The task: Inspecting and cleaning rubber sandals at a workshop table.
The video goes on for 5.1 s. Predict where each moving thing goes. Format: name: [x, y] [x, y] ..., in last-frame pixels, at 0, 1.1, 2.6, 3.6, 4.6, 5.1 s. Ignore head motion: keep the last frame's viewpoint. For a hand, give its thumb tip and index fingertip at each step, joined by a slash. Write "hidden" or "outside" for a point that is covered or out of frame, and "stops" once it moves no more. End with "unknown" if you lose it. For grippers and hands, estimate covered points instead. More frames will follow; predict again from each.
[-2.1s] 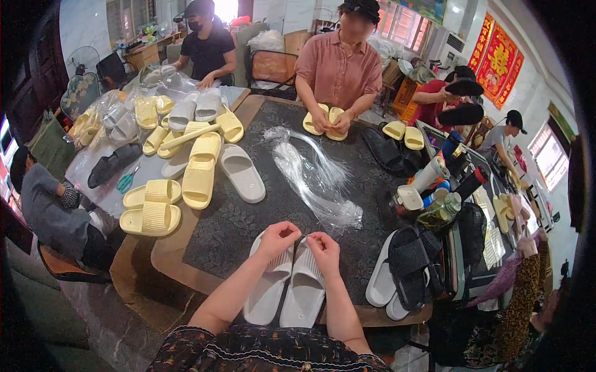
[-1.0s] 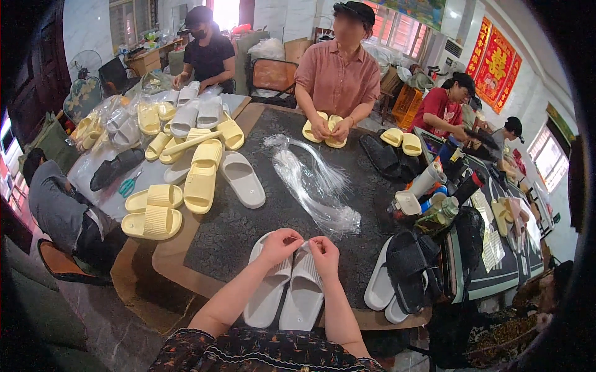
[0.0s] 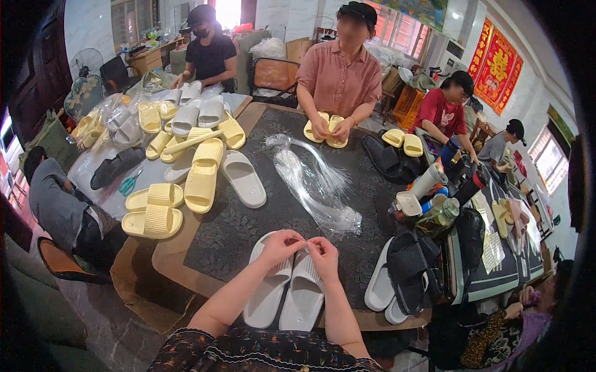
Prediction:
light grey slide sandal: [266, 286] [266, 286] [422, 255] [384, 269] stops
light grey slide sandal: [303, 289] [302, 286] [443, 232] [428, 247] stops
yellow slide sandal: [208, 156] [208, 156] [233, 227] [268, 259] [274, 269] [275, 270]
yellow slide sandal: [200, 186] [198, 183] [240, 257] [304, 271] [310, 270] [310, 270]
left hand: [302, 242]/[302, 240] [198, 185]/[197, 183] [237, 229]/[226, 210] [271, 255]/[250, 243] [277, 257]/[280, 239] [277, 257]/[280, 239]
right hand: [309, 243]/[310, 243] [308, 278]/[309, 270] [448, 252]/[452, 240] [313, 274]/[314, 257] [344, 242]/[348, 240] [338, 267]/[340, 270]

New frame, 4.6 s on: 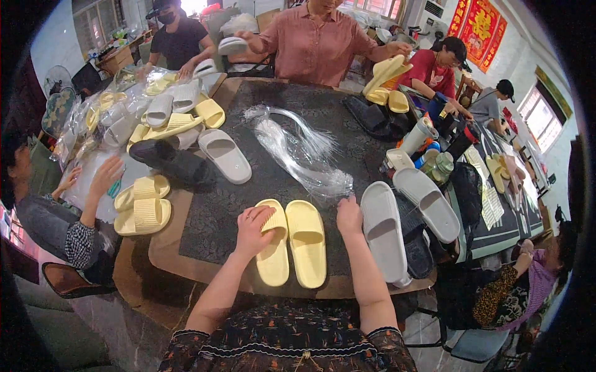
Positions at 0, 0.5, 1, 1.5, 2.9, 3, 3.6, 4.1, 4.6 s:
left hand: [272, 231]/[273, 212] [272, 231]/[273, 212] [283, 239]/[281, 218] [273, 235]/[275, 238] [274, 201]/[272, 200] [269, 199]/[270, 198] [270, 198]/[272, 198] [302, 207]/[298, 206] [307, 219]/[302, 218]
right hand: [340, 207]/[343, 204] [336, 234]/[338, 237] [337, 261]/[343, 260] [288, 282]/[284, 285] [281, 242]/[287, 246] [300, 252]/[303, 254] [370, 239]/[369, 240] [299, 236]/[298, 245] [303, 242]/[300, 239]

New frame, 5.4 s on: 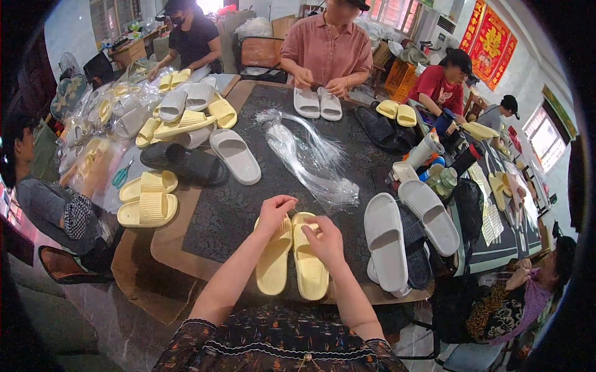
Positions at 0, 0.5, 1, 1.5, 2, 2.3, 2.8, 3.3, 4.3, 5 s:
right hand: [305, 228]/[308, 222] [299, 214]/[299, 213] stops

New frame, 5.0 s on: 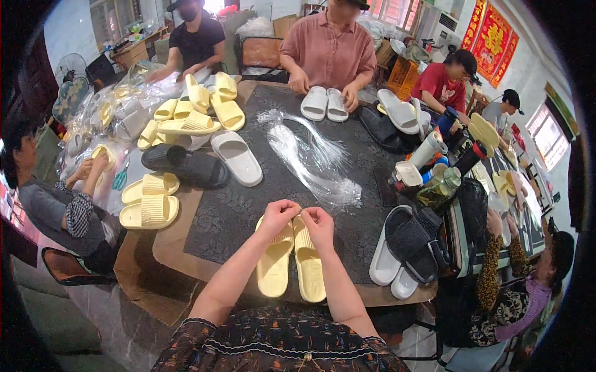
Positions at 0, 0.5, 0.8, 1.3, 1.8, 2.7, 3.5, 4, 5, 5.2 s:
yellow slide sandal: [275, 257] [275, 257] [275, 257] [275, 257] [275, 257] [275, 257] [270, 254] [365, 252] [493, 232] [493, 232]
yellow slide sandal: [309, 259] [309, 259] [309, 259] [309, 259] [309, 259] [309, 259] [308, 252] [405, 245] [454, 237] [454, 237]
black slide sandal: [169, 159] [169, 159] [169, 159] [169, 159] [169, 159] [169, 159] [186, 169] [249, 217] [253, 236] [248, 239]
black slide sandal: [202, 170] [202, 170] [202, 170] [202, 170] [202, 170] [202, 170] [203, 201] [231, 235] [291, 243] [300, 247]
left hand: [298, 210]/[299, 209] [300, 210]/[300, 209] [297, 209]/[298, 207] [295, 207]/[298, 207] [298, 209]/[299, 209] [288, 193]/[288, 187] [184, 201]/[189, 206] [209, 239]/[200, 240] [264, 245]/[245, 220] [253, 246]/[239, 223]
right hand: [303, 213]/[304, 213] [305, 214]/[306, 213] [304, 214]/[305, 213] [308, 211]/[309, 211] [310, 211]/[311, 210] [318, 209]/[321, 207] [280, 255]/[301, 255] [371, 262]/[379, 268] [283, 252]/[303, 228] [319, 249]/[320, 226]

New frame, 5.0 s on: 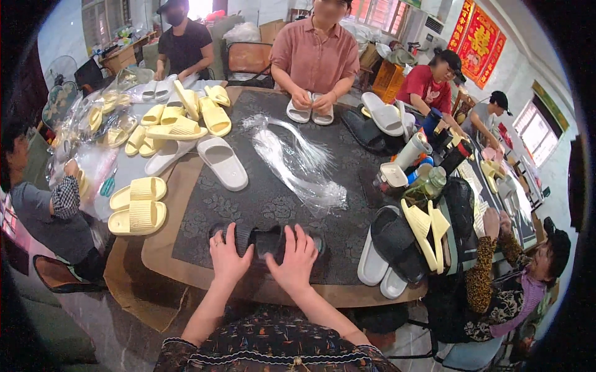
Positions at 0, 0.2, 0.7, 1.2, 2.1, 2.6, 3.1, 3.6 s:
black slide sandal: [240, 240] [235, 243] [261, 254] stops
black slide sandal: [277, 246] [288, 249] [300, 250] stops
left hand: [251, 249]/[232, 225] [241, 250]/[226, 227] [264, 243]/[276, 221] outside/[72, 337] outside [250, 262]/[242, 236] [296, 237]/[292, 217] [293, 236]/[290, 218]
right hand: [271, 255]/[290, 230] [306, 251]/[307, 229] [299, 242]/[288, 234] [332, 224]/[330, 224] [330, 226]/[327, 228] [346, 217]/[349, 213] [354, 218]/[353, 217] [457, 288]/[444, 295]

